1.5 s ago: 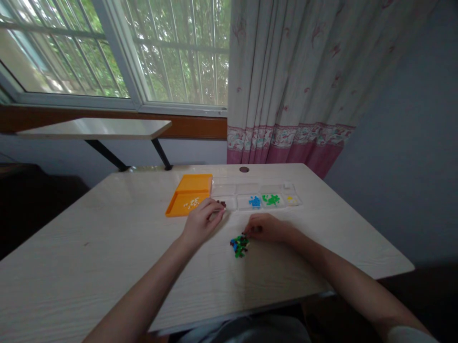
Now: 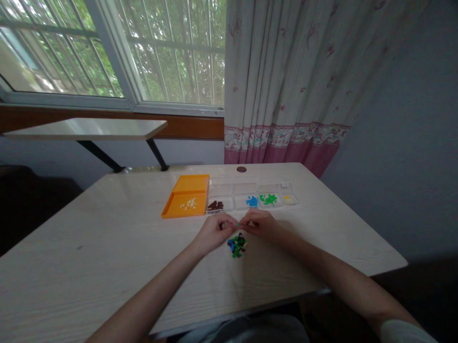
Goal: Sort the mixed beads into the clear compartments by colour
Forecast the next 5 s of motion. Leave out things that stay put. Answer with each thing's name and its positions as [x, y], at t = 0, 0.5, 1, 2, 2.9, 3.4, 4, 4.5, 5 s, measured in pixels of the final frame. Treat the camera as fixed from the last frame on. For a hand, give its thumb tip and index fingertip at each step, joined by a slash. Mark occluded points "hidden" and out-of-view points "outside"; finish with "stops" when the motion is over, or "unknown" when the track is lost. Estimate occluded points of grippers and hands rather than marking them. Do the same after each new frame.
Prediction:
small green bead: [238, 226] [246, 212] [257, 203] hidden hidden hidden hidden hidden hidden
small brown bead: hidden hidden hidden [235, 225] [239, 224] [229, 212] [215, 202] hidden hidden
left hand: [236, 227]/[237, 230] [235, 227]/[241, 227] [232, 232]/[236, 233] [231, 228]/[234, 227] [235, 225]/[238, 225] [225, 214]/[227, 212] [212, 203]/[214, 202] [210, 202]/[210, 201] [225, 221]/[229, 220]
right hand: [241, 228]/[240, 225] [250, 214]/[247, 213] [259, 204]/[256, 204] [240, 230]/[238, 225] [241, 227]/[240, 225] [248, 239]/[243, 238] [246, 233]/[245, 232] [247, 227]/[248, 227] [250, 228]/[245, 229]

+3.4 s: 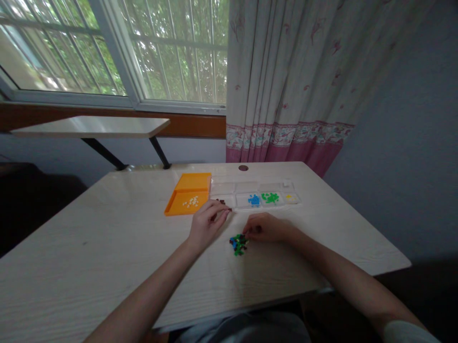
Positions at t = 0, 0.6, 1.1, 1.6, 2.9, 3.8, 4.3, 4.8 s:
small brown bead: [231, 210] [217, 200] hidden hidden hidden hidden hidden hidden
small brown bead: hidden [246, 233] [247, 226] [247, 226] [228, 211] [213, 198] hidden hidden
left hand: [227, 212]/[229, 210] [214, 201]/[216, 200] [212, 200]/[213, 199] [226, 219]/[231, 218] [226, 214]/[227, 212] [212, 200]/[213, 197] [239, 229]/[240, 228] [236, 224]/[238, 222]
right hand: [250, 237]/[244, 235] [248, 231]/[247, 230] [249, 225]/[249, 225] [252, 226]/[247, 227] [252, 238]/[246, 238] [252, 235]/[248, 234] [246, 226]/[243, 225] [244, 224]/[242, 222]

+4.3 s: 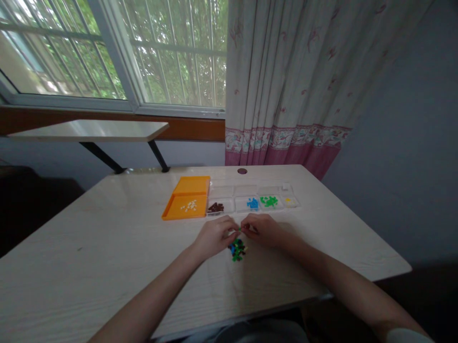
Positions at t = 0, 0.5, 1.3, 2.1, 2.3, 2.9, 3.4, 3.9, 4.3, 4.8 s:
small green bead: [240, 230] [238, 226] [250, 214] [266, 198] hidden hidden hidden hidden hidden hidden
small green bead: hidden hidden hidden hidden [236, 232] [237, 228] [237, 226] [239, 227] [248, 215] [253, 208]
right hand: [245, 230]/[242, 230] [243, 228]/[241, 226] [252, 216]/[251, 216] [269, 201]/[266, 200] [273, 196]/[270, 195] [239, 231]/[237, 230] [240, 230]/[238, 226] [241, 229]/[237, 226] [250, 217]/[247, 216] [256, 211]/[254, 209]

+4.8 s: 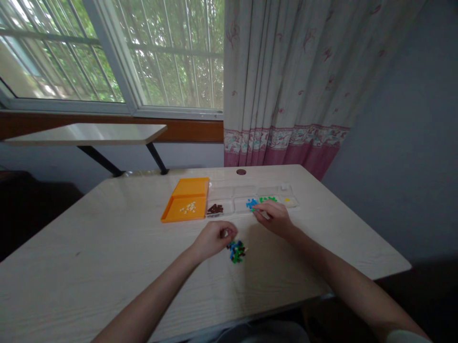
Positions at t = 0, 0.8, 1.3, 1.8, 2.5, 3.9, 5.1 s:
small green bead: hidden [236, 231] [239, 230] [239, 229] [245, 220] [260, 203] hidden
left hand: [231, 237]/[236, 237] [234, 231]/[234, 230] [233, 233]/[239, 232] [235, 230]/[237, 230] [235, 234]/[235, 235] [230, 236]/[233, 238] [228, 242]/[231, 245]
right hand: [256, 212]/[254, 210] [252, 215]/[249, 216] [240, 231]/[240, 233] [243, 230]/[242, 230] [248, 222]/[246, 223] [261, 206]/[258, 206] [253, 217]/[253, 217]

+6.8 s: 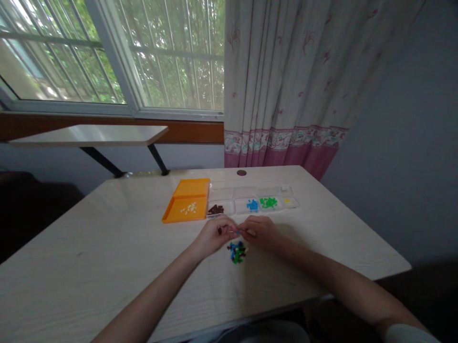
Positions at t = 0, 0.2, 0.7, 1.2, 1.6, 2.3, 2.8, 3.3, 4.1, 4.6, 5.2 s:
small blue bead: [238, 231] [237, 230] [250, 215] [251, 212] [253, 209] hidden hidden hidden hidden hidden hidden
small blue bead: hidden hidden hidden hidden hidden [233, 231] [237, 229] [248, 215] hidden hidden hidden
small brown bead: hidden hidden hidden hidden hidden [223, 248] [223, 248] [223, 248] [229, 232] [235, 229] [239, 229]
left hand: [239, 233]/[236, 233] [238, 232]/[236, 232] [233, 241]/[231, 243] [233, 240]/[234, 244] [230, 241]/[232, 244] [231, 230]/[233, 233] [236, 230]/[233, 232] [225, 251]/[223, 247] [230, 232]/[230, 236] [238, 228]/[236, 234] [237, 230]/[238, 230]
right hand: [241, 231]/[239, 231] [241, 233]/[239, 232] [252, 217]/[250, 218] [254, 215]/[251, 215] [255, 213]/[253, 213] [259, 203]/[254, 201] [240, 232]/[239, 232] [252, 216]/[249, 217] [263, 200]/[259, 196] [240, 232]/[238, 230] [243, 229]/[241, 229]

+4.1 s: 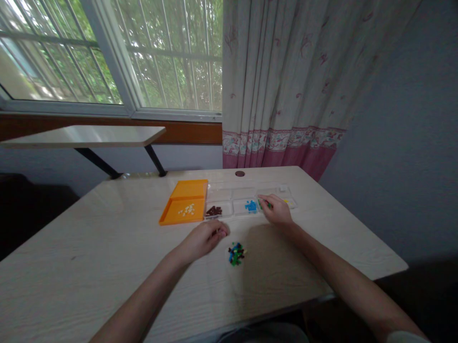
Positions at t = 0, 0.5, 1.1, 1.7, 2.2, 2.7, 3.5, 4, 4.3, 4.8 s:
small brown bead: [227, 233] [234, 231] [238, 230] [225, 217] [221, 214] [212, 209] hidden hidden hidden hidden
small brown bead: hidden hidden hidden hidden hidden [236, 240] [237, 242] [236, 239] [236, 231] [230, 224]
left hand: [228, 233]/[228, 238] [236, 230]/[234, 236] [236, 232]/[237, 231] [223, 222]/[225, 219] [218, 218]/[221, 214] [211, 210]/[210, 209] [225, 233]/[227, 234] [227, 235]/[230, 236] [234, 233]/[234, 233] [227, 227]/[230, 225]
right hand: [262, 201]/[258, 197] [239, 233]/[236, 231] [241, 230]/[239, 231] [246, 241]/[237, 240] [245, 246]/[238, 246] [242, 242]/[239, 242] [246, 246]/[236, 245] [240, 241]/[238, 240] [238, 231]/[239, 233] [240, 232]/[240, 233]

